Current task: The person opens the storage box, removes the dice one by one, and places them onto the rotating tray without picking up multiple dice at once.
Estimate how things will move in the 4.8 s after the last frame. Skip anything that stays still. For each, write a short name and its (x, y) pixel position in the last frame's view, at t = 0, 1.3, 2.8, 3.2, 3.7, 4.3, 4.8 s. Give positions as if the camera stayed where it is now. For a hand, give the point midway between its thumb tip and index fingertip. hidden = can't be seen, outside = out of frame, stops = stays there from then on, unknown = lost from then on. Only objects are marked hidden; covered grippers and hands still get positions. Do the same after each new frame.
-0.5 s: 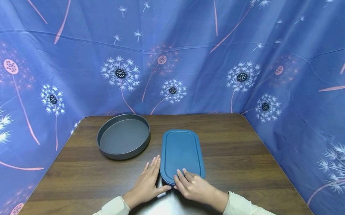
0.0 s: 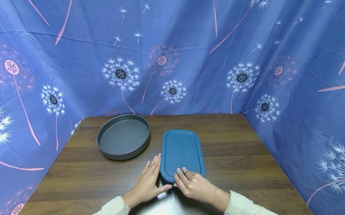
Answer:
blue storage box lid: (182, 156) (186, 134) (228, 141) (229, 150) (227, 157) (225, 159) (225, 160)
right hand: (177, 181) (203, 138) (252, 159) (248, 172) (243, 177) (239, 184) (244, 188)

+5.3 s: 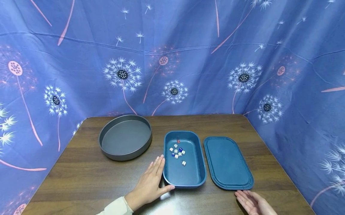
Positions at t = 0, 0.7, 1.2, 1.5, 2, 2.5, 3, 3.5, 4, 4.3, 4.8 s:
right hand: (249, 193) (248, 192) (251, 180) (249, 170) (245, 165) (237, 160) (199, 153) (183, 160) (184, 165) stops

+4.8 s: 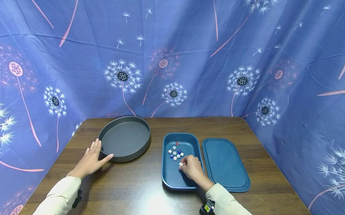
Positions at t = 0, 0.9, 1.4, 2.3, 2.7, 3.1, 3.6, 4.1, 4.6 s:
white die: (181, 164) (148, 135) (138, 136) (135, 144) (135, 144) (135, 147) stops
right hand: (183, 168) (149, 136) (139, 137) (136, 145) (136, 145) (138, 141) (160, 133) (178, 138) (184, 146)

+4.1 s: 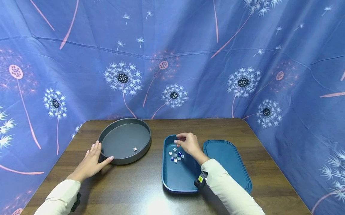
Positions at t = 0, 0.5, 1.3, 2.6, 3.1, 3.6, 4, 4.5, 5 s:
white die: (182, 156) (182, 156) (182, 156) (179, 145) (163, 138) (144, 140) (136, 144) (133, 147) (133, 148)
right hand: (178, 140) (184, 148) (185, 158) (182, 149) (165, 139) (146, 142) (137, 145) (134, 149) (134, 149)

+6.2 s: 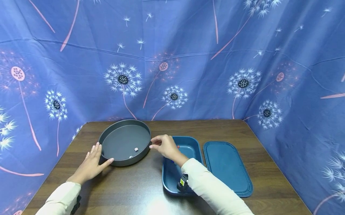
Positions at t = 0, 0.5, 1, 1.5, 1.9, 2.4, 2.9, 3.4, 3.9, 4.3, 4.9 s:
white die: (176, 162) (176, 162) (176, 162) (176, 162) (176, 161) (176, 162) (175, 154) (156, 142) (140, 142) (133, 143) (133, 148)
right hand: (152, 145) (167, 147) (178, 153) (179, 163) (179, 165) (179, 165) (178, 157) (159, 144) (142, 143) (134, 145) (134, 149)

